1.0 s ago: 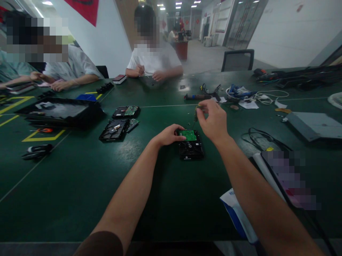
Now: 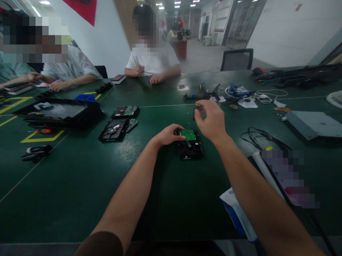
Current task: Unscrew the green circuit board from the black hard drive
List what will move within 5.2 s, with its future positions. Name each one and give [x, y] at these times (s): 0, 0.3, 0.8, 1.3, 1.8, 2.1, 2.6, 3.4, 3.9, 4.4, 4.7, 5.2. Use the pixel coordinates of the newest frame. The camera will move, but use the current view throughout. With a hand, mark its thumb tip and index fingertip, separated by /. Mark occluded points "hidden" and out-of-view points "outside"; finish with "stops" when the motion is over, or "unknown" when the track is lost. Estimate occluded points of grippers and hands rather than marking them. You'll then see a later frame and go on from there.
right hand: [198, 111]/[195, 104] [199, 110]/[196, 105] [199, 111]/[196, 105] [198, 110]/[197, 106] [198, 109]/[197, 106] [197, 110]/[195, 107] [198, 109]/[194, 107] [197, 110]/[197, 108] [195, 105]/[196, 109] [193, 106]/[194, 111] [193, 105]/[193, 107] [192, 109]/[197, 113]

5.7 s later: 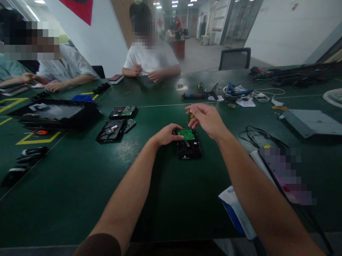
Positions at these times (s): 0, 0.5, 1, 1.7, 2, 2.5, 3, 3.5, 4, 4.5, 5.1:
right hand: [190, 105]/[186, 110] [188, 109]/[191, 113] [189, 106]/[189, 110] [193, 105]/[196, 112] [193, 104]/[190, 111] [191, 104]/[192, 110] [194, 105]/[193, 111] [192, 103]/[189, 111] [192, 105]/[197, 113] [192, 102]/[188, 110] [194, 101]/[193, 110]

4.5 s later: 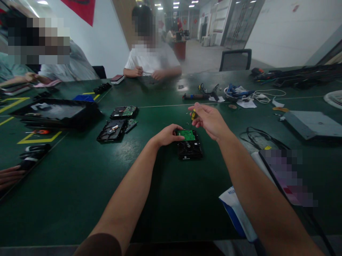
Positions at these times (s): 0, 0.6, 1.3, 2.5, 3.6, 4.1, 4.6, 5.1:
right hand: [193, 103]/[189, 111] [195, 102]/[194, 110] [194, 103]/[191, 112] [189, 108]/[194, 116] [189, 107]/[193, 115] [191, 105]/[188, 113] [188, 110]/[195, 116] [191, 105]/[186, 110]

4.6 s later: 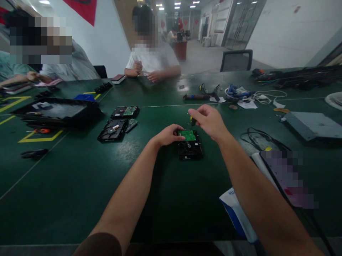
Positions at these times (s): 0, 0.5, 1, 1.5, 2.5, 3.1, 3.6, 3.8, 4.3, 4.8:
right hand: [189, 110]/[195, 116] [192, 105]/[187, 110] [190, 109]/[195, 114] [193, 104]/[190, 111] [192, 107]/[189, 111] [193, 109]/[198, 112] [191, 108]/[191, 113] [192, 108]/[192, 110] stops

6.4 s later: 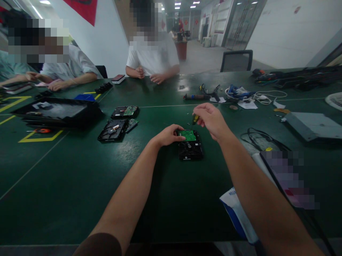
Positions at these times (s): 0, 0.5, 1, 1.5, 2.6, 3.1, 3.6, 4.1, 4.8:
right hand: [194, 109]/[195, 111] [191, 108]/[193, 112] [190, 111]/[195, 115] [188, 111]/[187, 118] [189, 111]/[187, 117] [192, 108]/[196, 112] [193, 106]/[190, 114] [191, 108]/[192, 112] [191, 107]/[188, 116]

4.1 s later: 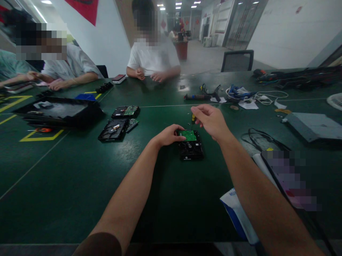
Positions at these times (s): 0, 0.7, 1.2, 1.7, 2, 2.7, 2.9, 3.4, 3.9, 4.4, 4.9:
black and yellow screwdriver: [193, 120] [192, 122] [192, 121] [191, 121] [194, 120] [194, 122] [193, 120] [195, 120] [198, 118] [209, 116] [203, 125]
right hand: [192, 108]/[192, 112] [192, 107]/[188, 116] [191, 110]/[195, 112] [192, 107]/[188, 114] [193, 106]/[194, 110] [193, 107]/[191, 112] [194, 105]/[191, 112] [195, 107]/[198, 111] [191, 117]/[194, 118] [201, 109]/[206, 115] [198, 128]/[198, 128]

